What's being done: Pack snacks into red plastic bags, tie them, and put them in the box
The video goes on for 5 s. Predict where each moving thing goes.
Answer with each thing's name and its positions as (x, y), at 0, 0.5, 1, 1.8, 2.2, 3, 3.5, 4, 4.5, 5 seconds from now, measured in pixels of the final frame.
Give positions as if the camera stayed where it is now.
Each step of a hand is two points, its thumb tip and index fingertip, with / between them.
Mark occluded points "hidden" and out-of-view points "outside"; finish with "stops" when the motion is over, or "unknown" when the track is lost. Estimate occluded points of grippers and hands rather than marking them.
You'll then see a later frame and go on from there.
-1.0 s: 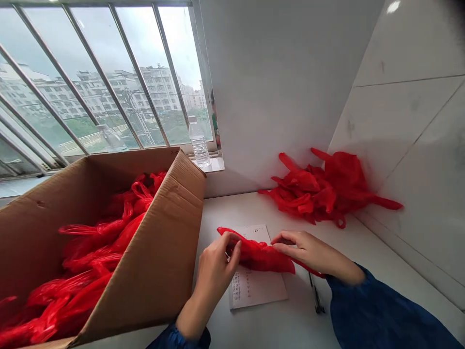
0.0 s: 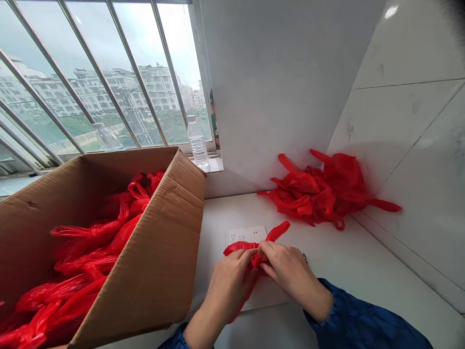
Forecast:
red plastic bag: (254, 262) (255, 260) (257, 261) (265, 261) (270, 283) (258, 261) (261, 282) (258, 269) (250, 270) (265, 279)
left hand: (250, 267)/(258, 257) (254, 266)/(257, 271) (256, 267)/(257, 273) (250, 252)/(238, 224) (263, 264)/(260, 279) (254, 263)/(252, 259) (263, 268)/(267, 255) (257, 269)/(261, 271) (230, 252)/(236, 258) (252, 269)/(256, 268)
right hand: (268, 262)/(263, 259) (272, 263)/(267, 265) (271, 272)/(271, 268) (269, 246)/(268, 248) (264, 253)/(261, 254) (283, 270)/(278, 255) (271, 260)/(270, 258) (272, 270)/(271, 268) (297, 255)/(296, 261) (268, 264)/(263, 267)

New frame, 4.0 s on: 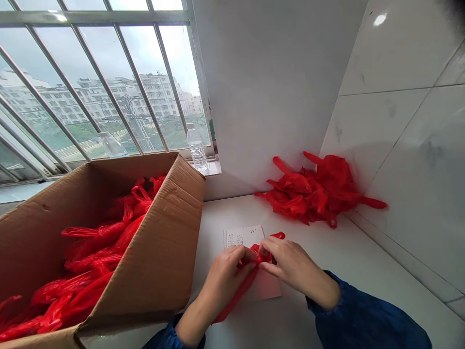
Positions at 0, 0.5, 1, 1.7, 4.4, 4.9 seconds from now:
red plastic bag: (253, 264) (245, 265) (259, 273) (269, 265) (254, 273) (257, 280)
left hand: (251, 263)/(255, 265) (226, 248)/(232, 253) (247, 263)/(250, 263) (245, 261)/(247, 260) (218, 273)/(238, 276) (221, 278)/(238, 284)
right hand: (265, 264)/(264, 262) (289, 250)/(287, 256) (261, 259)/(257, 261) (275, 243)/(271, 244) unknown

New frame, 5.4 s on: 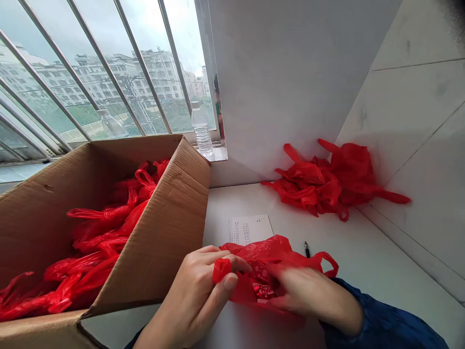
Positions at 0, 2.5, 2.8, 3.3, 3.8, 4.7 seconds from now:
red plastic bag: (267, 271) (281, 289) (289, 289) (272, 306) (280, 321) (267, 317)
left hand: (238, 273)/(255, 278) (230, 257)/(245, 262) (223, 240)/(242, 260) (256, 260)/(254, 255) (256, 271)/(262, 257) (231, 263)/(234, 252)

